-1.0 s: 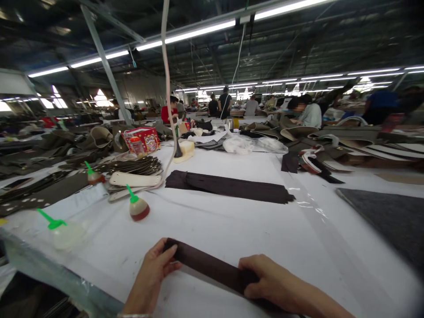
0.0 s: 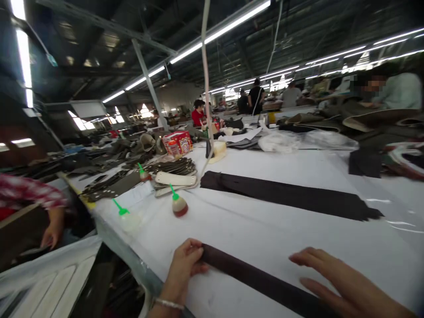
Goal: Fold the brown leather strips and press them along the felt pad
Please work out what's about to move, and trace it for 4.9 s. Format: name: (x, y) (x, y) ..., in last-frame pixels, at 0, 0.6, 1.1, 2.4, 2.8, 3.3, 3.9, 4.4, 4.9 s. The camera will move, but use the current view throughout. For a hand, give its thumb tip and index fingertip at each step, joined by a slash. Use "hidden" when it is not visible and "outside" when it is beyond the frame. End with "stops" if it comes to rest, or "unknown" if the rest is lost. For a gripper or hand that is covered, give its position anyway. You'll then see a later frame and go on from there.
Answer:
dark brown leather strip: (272, 286) (257, 277) (262, 275) (249, 269) (248, 268) (246, 267) (249, 266) (259, 275) (265, 280)
left hand: (206, 245)/(200, 248) (189, 250)/(188, 244) (192, 267)/(202, 255) (186, 269)/(194, 254) (185, 269)/(193, 254) (182, 266)/(192, 253) (182, 265)/(193, 254) (182, 260)/(198, 250) (189, 260)/(206, 251)
right hand: (301, 275)/(294, 259) (214, 259)/(206, 255) (209, 253)/(203, 251) (205, 257)/(195, 256) (204, 258)/(193, 250) (204, 260)/(191, 248) (209, 257)/(190, 242) (214, 257)/(205, 261) (221, 262)/(212, 263)

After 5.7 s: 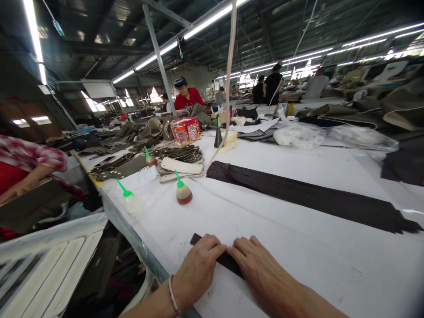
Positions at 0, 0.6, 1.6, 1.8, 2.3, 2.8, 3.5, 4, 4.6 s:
dark brown leather strip: (291, 296) (317, 307) outside outside outside outside (314, 317) outside outside
left hand: (218, 254)/(234, 249) (215, 265)/(237, 256) (217, 269)/(246, 264) (265, 303)/(293, 294) (270, 306)/(304, 311) (261, 308)/(301, 301) (249, 274)/(275, 274) outside outside
right hand: (243, 260)/(228, 259) (257, 276)/(250, 278) outside outside outside outside outside outside outside

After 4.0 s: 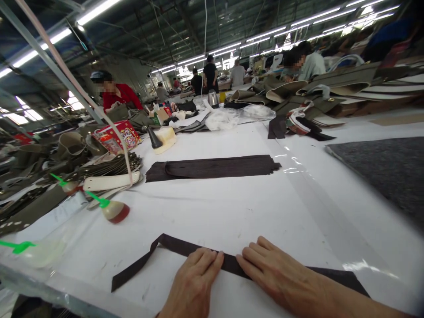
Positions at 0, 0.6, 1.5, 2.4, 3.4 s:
left hand: (207, 273)/(225, 254) (204, 274)/(234, 256) (258, 282)/(281, 272) (279, 287)/(304, 276) (283, 293)/(305, 281)
right hand: (253, 269)/(243, 270) (294, 281)/(278, 282) (321, 293)/(297, 283) outside/(347, 300) outside/(363, 304)

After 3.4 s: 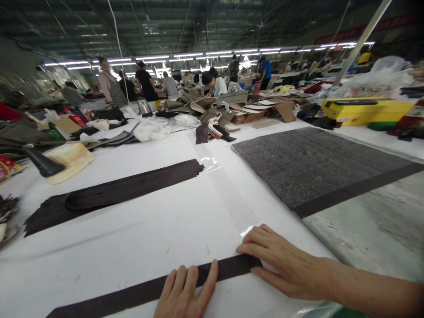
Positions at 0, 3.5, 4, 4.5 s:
dark brown leather strip: (149, 292) (135, 192) (133, 193) (129, 195)
left hand: (201, 284)/(215, 262) (79, 194)/(81, 193) (57, 203)/(54, 201) (43, 214)/(36, 212)

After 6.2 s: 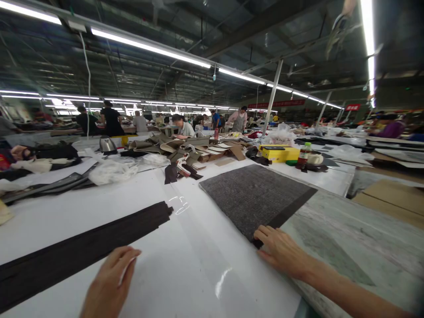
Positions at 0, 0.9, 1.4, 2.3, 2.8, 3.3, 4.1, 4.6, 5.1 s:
dark brown leather strip: (290, 209) (297, 207) (289, 209) (411, 136) (270, 199) (218, 301) outside outside outside
left hand: (131, 262)/(138, 255) (255, 260)/(265, 248) (257, 259)/(264, 245) (256, 261)/(263, 246) (252, 252)/(257, 248) outside outside unknown
right hand: (263, 248)/(258, 245) (267, 240)/(266, 244) (300, 205)/(296, 210) outside (273, 191)/(273, 197) outside outside unknown

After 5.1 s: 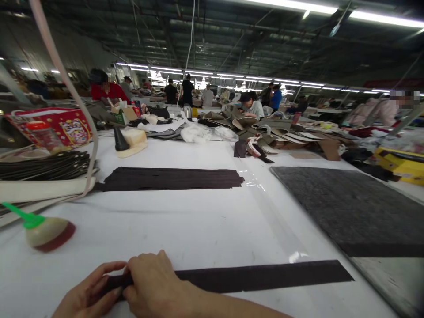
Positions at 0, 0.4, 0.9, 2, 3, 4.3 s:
dark brown leather strip: (232, 279) (187, 275) (185, 271) (175, 260) (174, 261) (171, 260)
left hand: (131, 276)/(129, 261) (90, 294)/(109, 265) (99, 308)/(120, 283) (99, 295)/(107, 268) (97, 295)/(109, 268) (85, 300)/(104, 269)
right hand: (135, 287)/(135, 277) (135, 275)/(124, 276) (139, 265)/(126, 274) (122, 261)/(114, 262) (126, 260)/(112, 265) (127, 268)/(104, 265)

